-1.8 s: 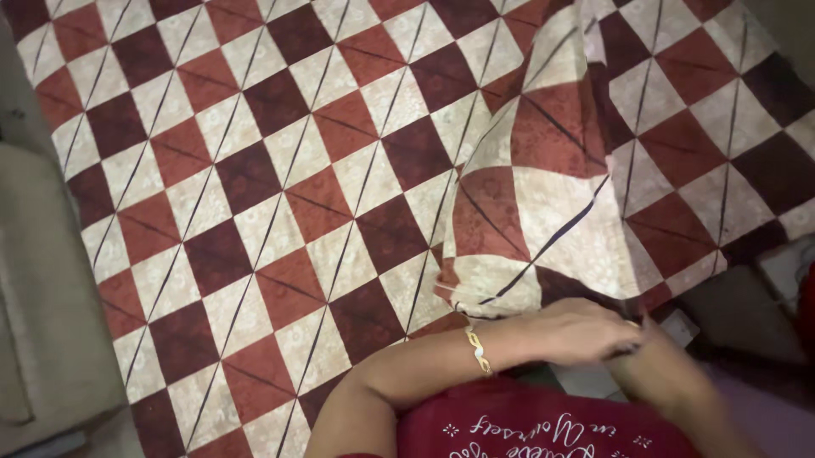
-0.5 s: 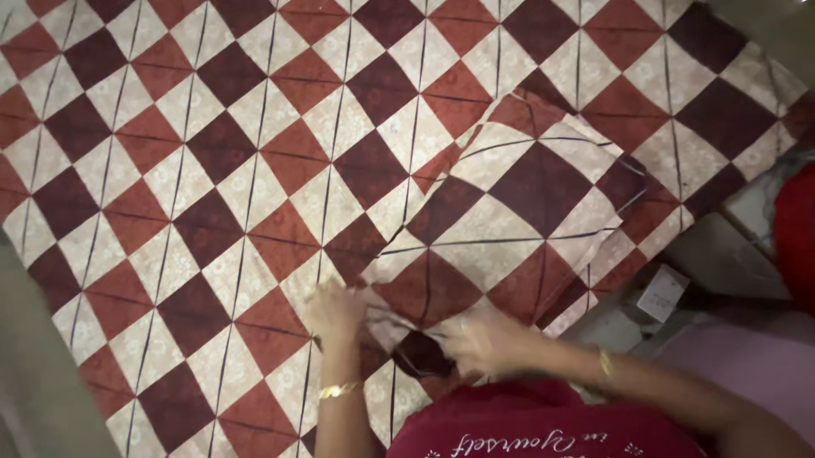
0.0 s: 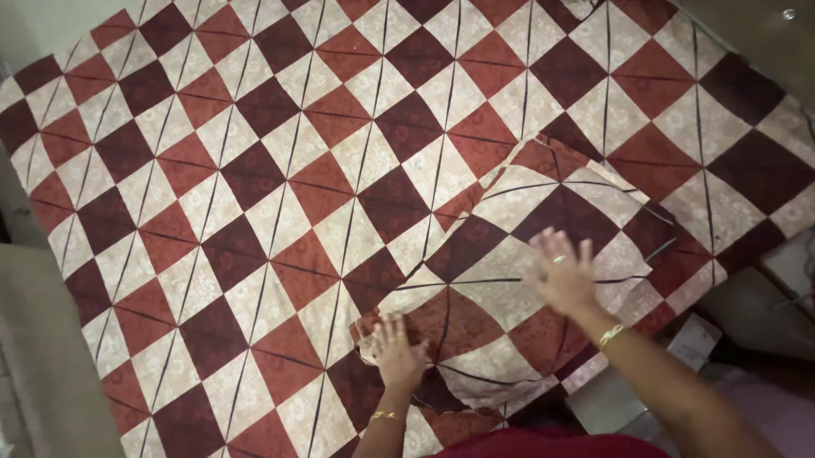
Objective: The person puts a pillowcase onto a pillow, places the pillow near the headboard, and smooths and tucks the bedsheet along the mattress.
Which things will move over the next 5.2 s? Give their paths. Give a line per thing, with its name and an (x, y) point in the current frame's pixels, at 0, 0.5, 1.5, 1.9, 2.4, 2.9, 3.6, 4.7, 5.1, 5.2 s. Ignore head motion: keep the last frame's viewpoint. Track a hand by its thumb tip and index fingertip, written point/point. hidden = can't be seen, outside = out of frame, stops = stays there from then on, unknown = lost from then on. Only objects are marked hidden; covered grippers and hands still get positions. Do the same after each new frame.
checkered pillow: (516, 274) (506, 288) (488, 349) (507, 351) (538, 405) (745, 358) outside (721, 78) (772, 37) (776, 44)
left hand: (430, 344)/(401, 312) (416, 321)/(379, 295) (369, 407)/(382, 382) (350, 387)/(331, 343) (287, 360)/(276, 352) (435, 278)/(425, 263) outside outside outside outside
right hand: (527, 277)/(537, 236) (519, 215)/(506, 197) (594, 329)/(578, 285) (610, 358)/(607, 292) (751, 382)/(770, 355) outside outside outside (792, 151)/(798, 128) (759, 148)/(759, 118)

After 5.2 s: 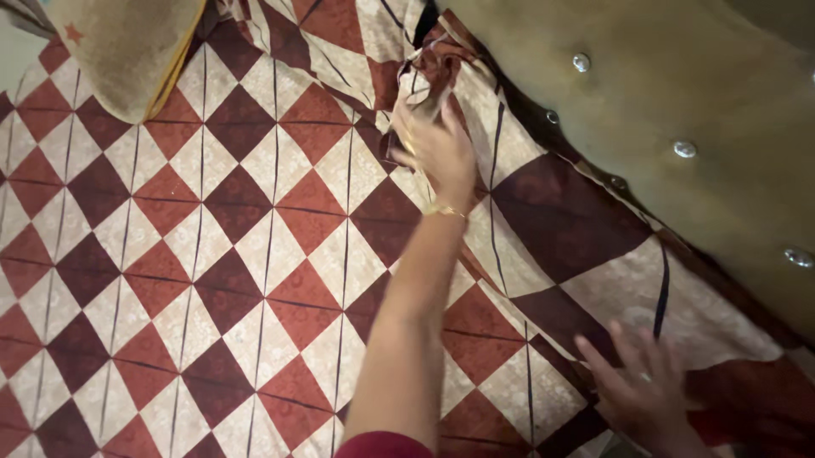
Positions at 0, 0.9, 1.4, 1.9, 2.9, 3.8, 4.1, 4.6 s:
left hand: (448, 103)/(402, 97) (427, 347)/(407, 306) outside/(344, 423) outside (308, 255)/(232, 219) (308, 212)/(237, 186) (306, 227)/(231, 198) (297, 219)/(219, 187)
right hand: (599, 373)/(591, 346) (559, 398)/(548, 358) outside/(422, 441) outside (309, 248)/(263, 211) (307, 199)/(253, 177) (301, 228)/(246, 194) (312, 211)/(236, 178)

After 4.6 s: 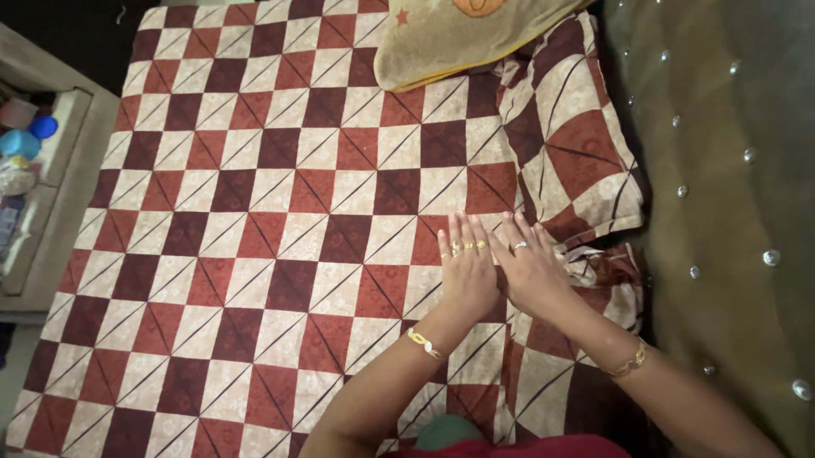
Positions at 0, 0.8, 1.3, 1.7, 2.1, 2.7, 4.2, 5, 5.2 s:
checkered pillow: (569, 134) (569, 134) (569, 134) (569, 134) (569, 134) (569, 134) (527, 253) (511, 226) (491, 217)
left hand: (491, 267)/(474, 219) (494, 288)/(489, 233) (490, 283)/(483, 221) (475, 275)/(483, 218) (450, 238)/(460, 184) (451, 221)/(455, 162) (580, 152)/(533, 122) (398, 153)/(405, 160) (392, 200)/(379, 196)
right hand: (505, 273)/(490, 227) (512, 272)/(496, 235) (514, 268)/(497, 227) (501, 273)/(494, 233) (467, 248)/(467, 204) (447, 225)/(452, 191) (544, 280)/(561, 259) (596, 70)/(592, 70) (538, 135)/(539, 121)

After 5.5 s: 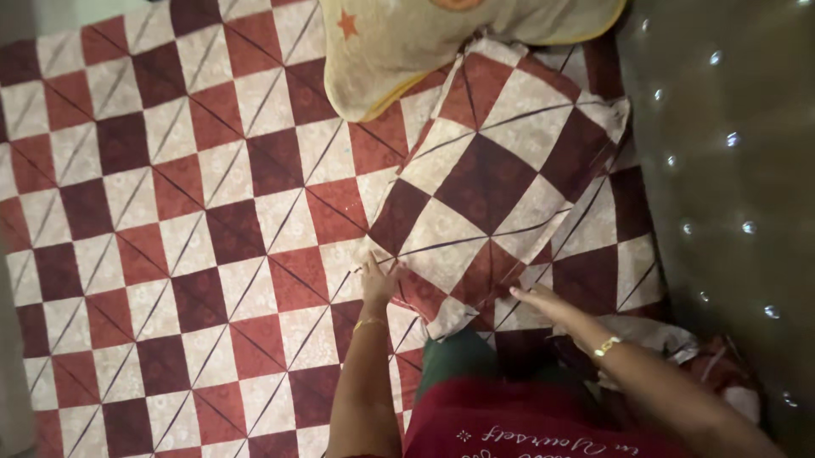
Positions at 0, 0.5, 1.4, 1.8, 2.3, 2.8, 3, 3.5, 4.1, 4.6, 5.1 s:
checkered pillow: (494, 184) (522, 206) (503, 207) (495, 203) (531, 189) (618, 187) (618, 181) (613, 190) (617, 172) (619, 157) (619, 157)
left hand: (403, 262)/(365, 249) (447, 304)/(435, 310) (545, 189)/(485, 143) (498, 171)/(450, 130) (501, 104)/(467, 69) (639, 96)/(624, 38) (646, 98)/(591, 51) (618, 88)/(590, 54) (618, 281)/(619, 260) (530, 279)/(533, 231) (551, 247)/(552, 186)
right hand: (512, 288)/(523, 284) (562, 233)/(569, 228) (509, 308)/(515, 264) (520, 321)/(551, 268) (628, 283)/(622, 269) (690, 310)/(691, 285) (673, 301)/(693, 254) (709, 303)/(704, 259) (599, 273)/(590, 235) (604, 269)/(614, 215) (563, 249)/(569, 191)

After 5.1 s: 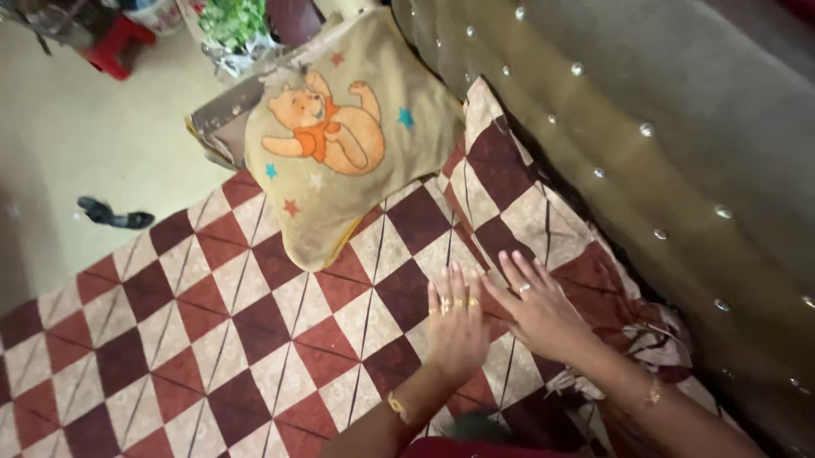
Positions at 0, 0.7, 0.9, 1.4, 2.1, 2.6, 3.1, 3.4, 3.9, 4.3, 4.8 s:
left hand: (495, 320)/(473, 271) (625, 422)/(590, 364) (629, 397)/(600, 344) (616, 451)/(603, 372) outside/(613, 388) outside/(647, 438) outside outside outside outside outside
right hand: (504, 319)/(487, 271) (688, 344)/(653, 292) (687, 344)/(656, 291) (663, 457)/(614, 415) outside/(636, 415) outside outside outside outside outside outside

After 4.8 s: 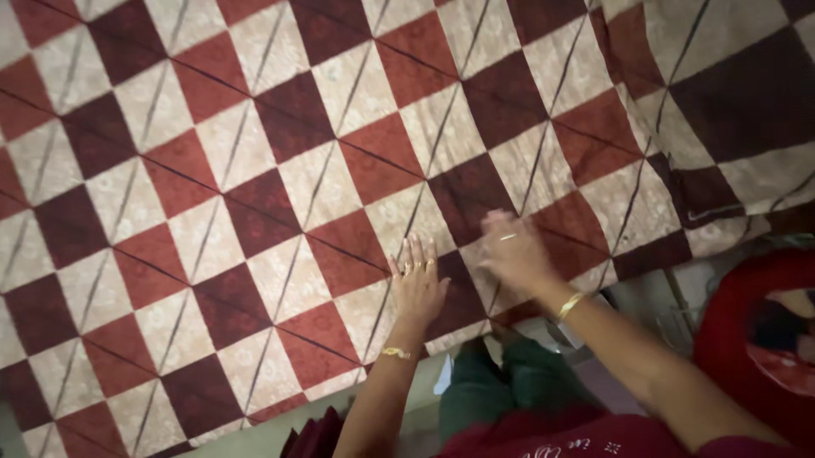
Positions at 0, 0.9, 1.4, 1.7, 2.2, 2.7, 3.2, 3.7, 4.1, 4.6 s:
left hand: (446, 280)/(425, 239) (457, 282)/(440, 244) (300, 321)/(259, 320) (320, 318)/(302, 297) (193, 376)/(147, 367) (165, 375)/(145, 349) (36, 410)/outside (26, 452)/(38, 431) outside outside
right hand: (497, 255)/(502, 234) (600, 269)/(614, 257) (355, 293)/(337, 274) (400, 224)/(402, 203) (187, 366)/(174, 348) (268, 240)/(291, 221) (36, 373)/(8, 350) (66, 344)/(70, 315) (42, 361)/(75, 324) (48, 392)/(75, 353)

